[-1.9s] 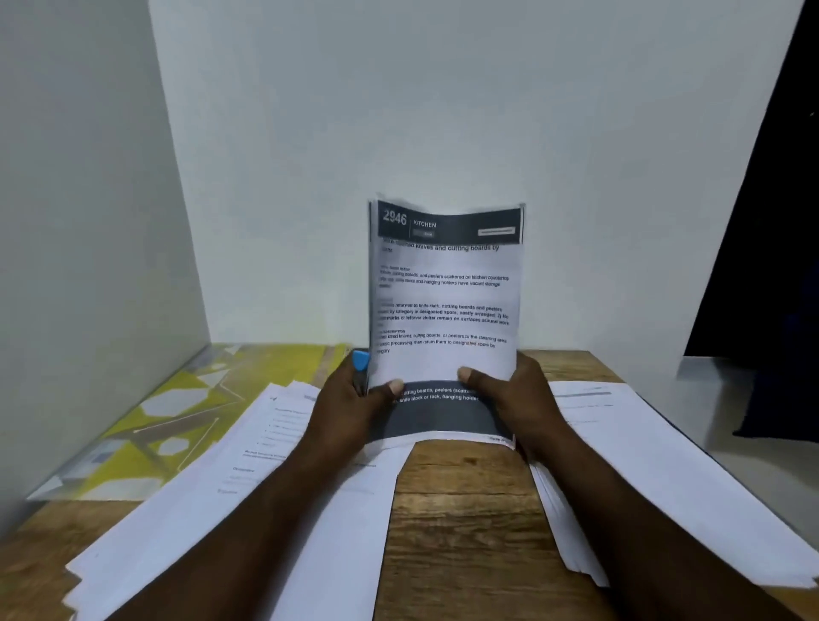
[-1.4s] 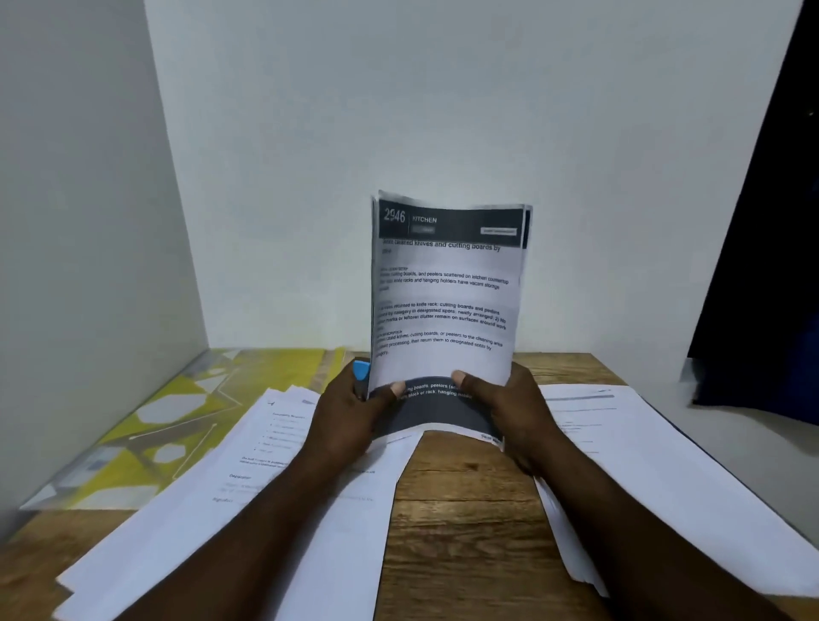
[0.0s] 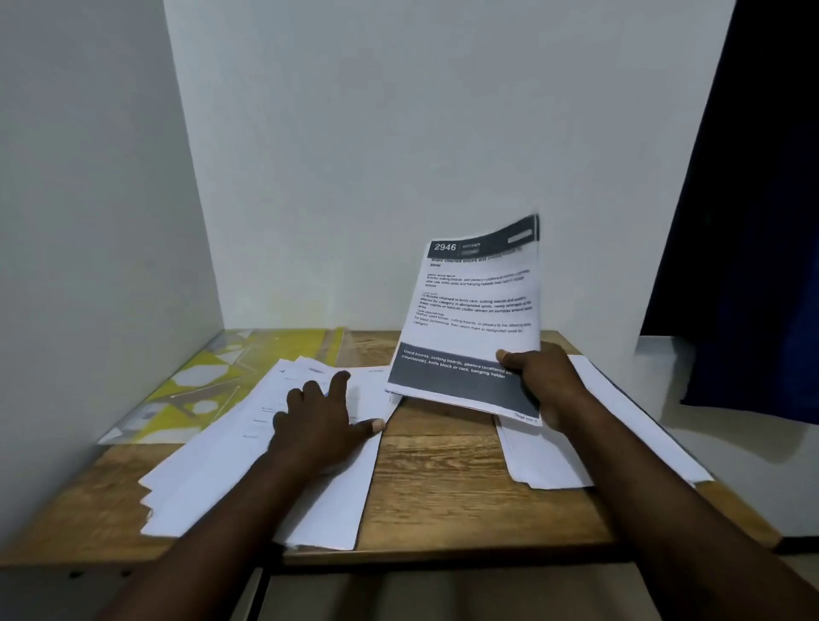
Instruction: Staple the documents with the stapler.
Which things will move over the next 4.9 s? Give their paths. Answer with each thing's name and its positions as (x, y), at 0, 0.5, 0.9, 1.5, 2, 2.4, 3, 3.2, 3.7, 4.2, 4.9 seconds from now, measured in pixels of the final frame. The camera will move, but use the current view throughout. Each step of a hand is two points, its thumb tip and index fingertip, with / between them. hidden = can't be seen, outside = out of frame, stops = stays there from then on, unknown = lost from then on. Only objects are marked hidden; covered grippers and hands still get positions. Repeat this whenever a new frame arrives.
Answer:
printed document stack with dark header: (471, 320) (463, 347) (468, 298) (459, 336) (451, 343) (452, 344) (451, 337) (430, 343) (392, 355) (373, 329) (372, 337)
left hand: (383, 419)/(342, 372) (408, 355)/(415, 359) (397, 349)/(403, 323) (418, 334)/(412, 337) (408, 333)/(410, 338) (412, 324)/(413, 341) (399, 323)/(413, 350) (372, 310)/(395, 336) (346, 352)/(362, 361) (342, 351)/(356, 352) (336, 360)/(349, 352)
right hand: (495, 355)/(500, 350) (491, 386)/(487, 376) (492, 343)/(489, 340) (491, 352)/(487, 347) (487, 338)/(483, 341) (483, 357)/(479, 353) (477, 356)/(478, 356) (461, 359)/(458, 345) (429, 372)/(421, 361) (429, 373)/(427, 357) (426, 379)/(421, 364)

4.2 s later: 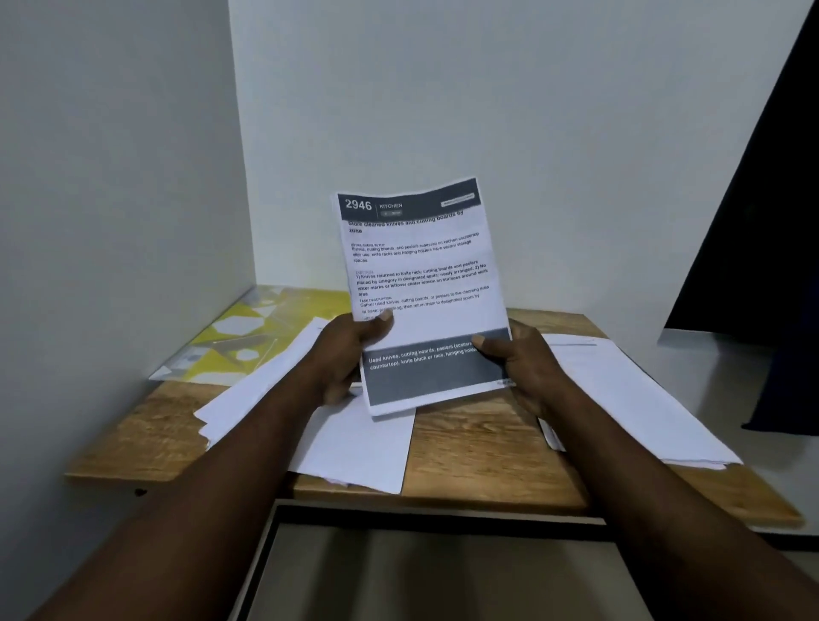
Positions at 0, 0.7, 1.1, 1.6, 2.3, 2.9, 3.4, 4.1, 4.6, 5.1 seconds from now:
printed document stack with dark header: (422, 297) (421, 305) (414, 317) (413, 317) (423, 312) (483, 266) (515, 297) (512, 268) (489, 283) (498, 289)
left hand: (394, 316)/(404, 319) (388, 324)/(397, 318) (353, 288)/(371, 297) (319, 252)/(348, 258) (353, 248)/(371, 263) (442, 281)/(443, 290) (461, 314)/(468, 328) (475, 324)/(475, 326) (472, 349)/(468, 353) (473, 359)/(469, 368)
right hand: (474, 345)/(471, 330) (470, 352)/(465, 337) (464, 357)/(465, 341) (464, 360)/(463, 344) (468, 356)/(469, 339) (520, 324)/(516, 319) (514, 324)/(513, 322) (504, 336)/(500, 329) (492, 363)/(489, 338) (488, 367)/(483, 355)

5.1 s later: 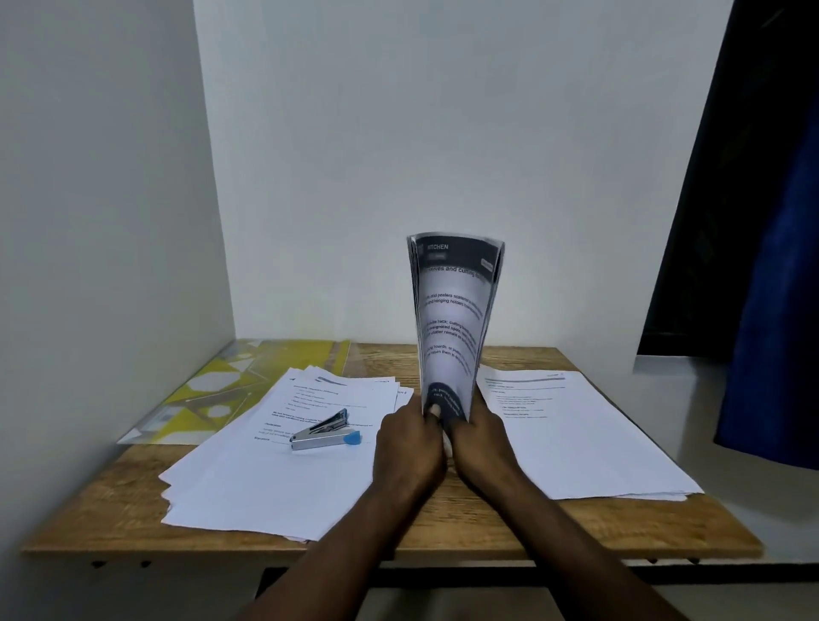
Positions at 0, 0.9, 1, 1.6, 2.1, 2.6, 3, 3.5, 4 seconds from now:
printed document stack with dark header: (452, 330) (430, 378) (430, 382) (422, 414) (429, 437) (422, 438) (424, 443) (422, 448) (418, 449)
left hand: (432, 400)/(432, 409) (391, 399)/(401, 410) (386, 380)/(394, 396) (367, 362)/(376, 367) (385, 365)/(392, 374) (372, 352)/(375, 332) (372, 351)/(377, 350) stops
right hand: (445, 407)/(439, 395) (476, 404)/(463, 393) (476, 412)/(463, 401) (441, 344)/(455, 312) (391, 332)/(386, 318) (391, 339)/(387, 330) (386, 343)/(386, 335) (380, 341)/(383, 340) (379, 341)/(377, 339)

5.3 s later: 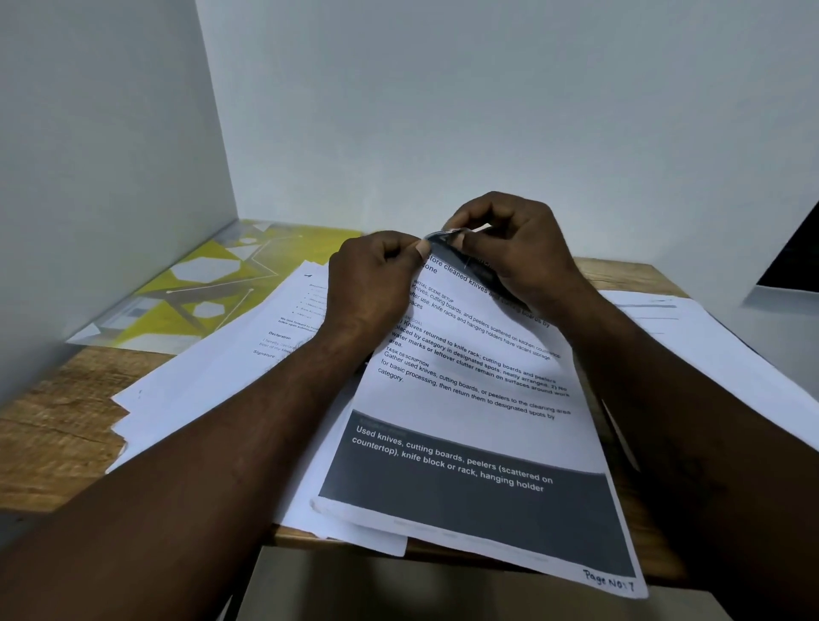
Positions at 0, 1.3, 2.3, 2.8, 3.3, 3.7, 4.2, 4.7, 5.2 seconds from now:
printed document stack with dark header: (480, 391) (480, 389) (477, 401) (478, 401) (486, 386) (487, 378) (489, 395) (491, 417) (477, 420)
left hand: (423, 240)/(430, 258) (421, 240)/(429, 258) (429, 249)/(435, 265) (429, 248)/(432, 270) (456, 280)/(449, 286) (450, 285)/(445, 287) (440, 243)/(430, 278) (440, 271)/(430, 278) (434, 274)/(422, 283)
right hand: (454, 240)/(456, 232) (461, 248)/(449, 239) (449, 229)/(451, 226) (445, 237)/(447, 234) (471, 224)/(469, 222) (479, 224)/(476, 223) (456, 236)/(457, 231) (445, 258)/(447, 254) (447, 260)/(448, 267)

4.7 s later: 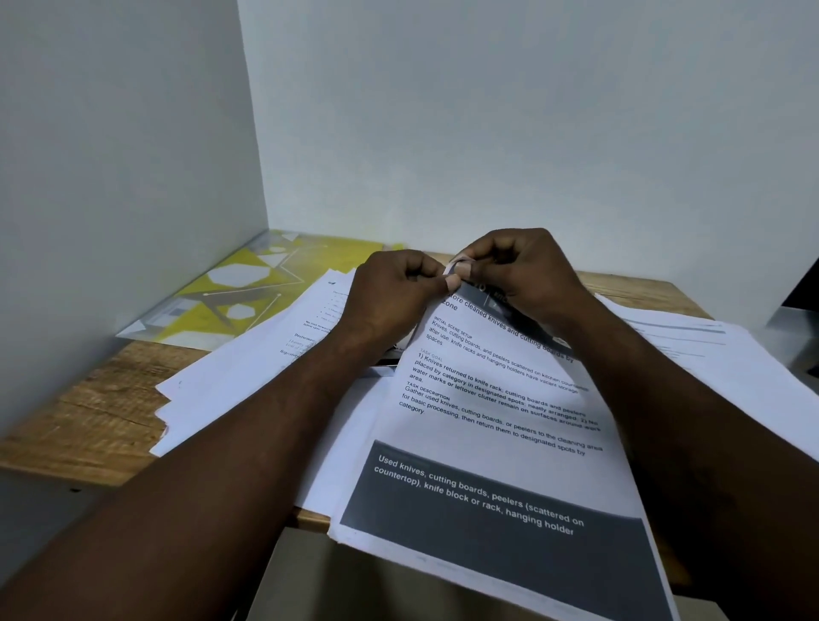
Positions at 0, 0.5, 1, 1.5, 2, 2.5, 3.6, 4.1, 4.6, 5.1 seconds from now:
printed document stack with dark header: (502, 423) (488, 425) (490, 426) (482, 419) (478, 415) (468, 404) (466, 399) (468, 396) (354, 463) (332, 550)
left hand: (457, 282)/(446, 288) (451, 284)/(439, 292) (449, 284)/(439, 292) (439, 277)/(430, 288) (430, 272)/(424, 283) (417, 262)/(410, 275) (422, 268)/(410, 278) (425, 253)/(412, 272) (331, 307)/(319, 318) (333, 371)/(312, 385)
right hand: (461, 270)/(463, 266) (463, 272)/(464, 278) (462, 271)/(463, 279) (467, 276)/(475, 291) (469, 284)/(485, 299) (486, 286)/(497, 297) (491, 285)/(495, 296) (496, 278)/(499, 286) (457, 298)/(462, 309) (411, 348)/(422, 340)

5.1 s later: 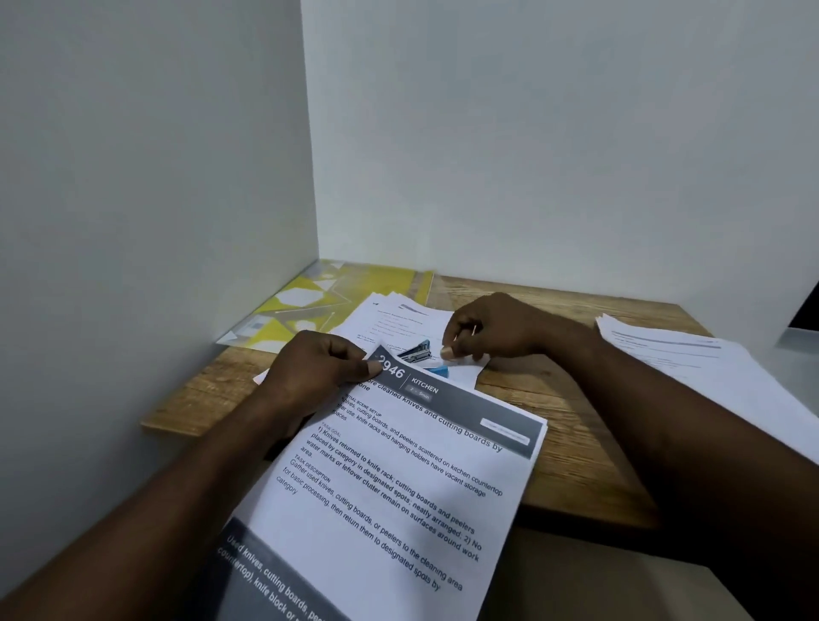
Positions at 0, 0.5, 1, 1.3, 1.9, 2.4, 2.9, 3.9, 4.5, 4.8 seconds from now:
printed document stack with dark header: (384, 502) (386, 506) (392, 507) (444, 503) (478, 503) (478, 509) (479, 508) (477, 509) (482, 510) (484, 509)
small blue and silver stapler: (421, 359) (415, 352) (484, 347) (519, 333) (523, 342) (533, 347) (537, 348) (545, 351) (535, 357) (528, 357)
left hand: (384, 368)/(369, 378) (383, 368)/(368, 378) (401, 363)/(378, 378) (446, 366)/(433, 368) (485, 373)/(472, 376) (487, 377)/(469, 379) (483, 375)/(471, 378) (484, 373)/(463, 379) (485, 375)/(471, 377) (493, 376)/(467, 382)
right hand: (442, 355)/(451, 349) (443, 369)/(426, 363) (519, 331)/(517, 318) (545, 306)/(544, 304) (516, 348)/(519, 336) (533, 369)/(542, 362) (530, 365)/(542, 356) (536, 357)/(545, 347) (531, 307)/(519, 348) (516, 322)/(513, 352)

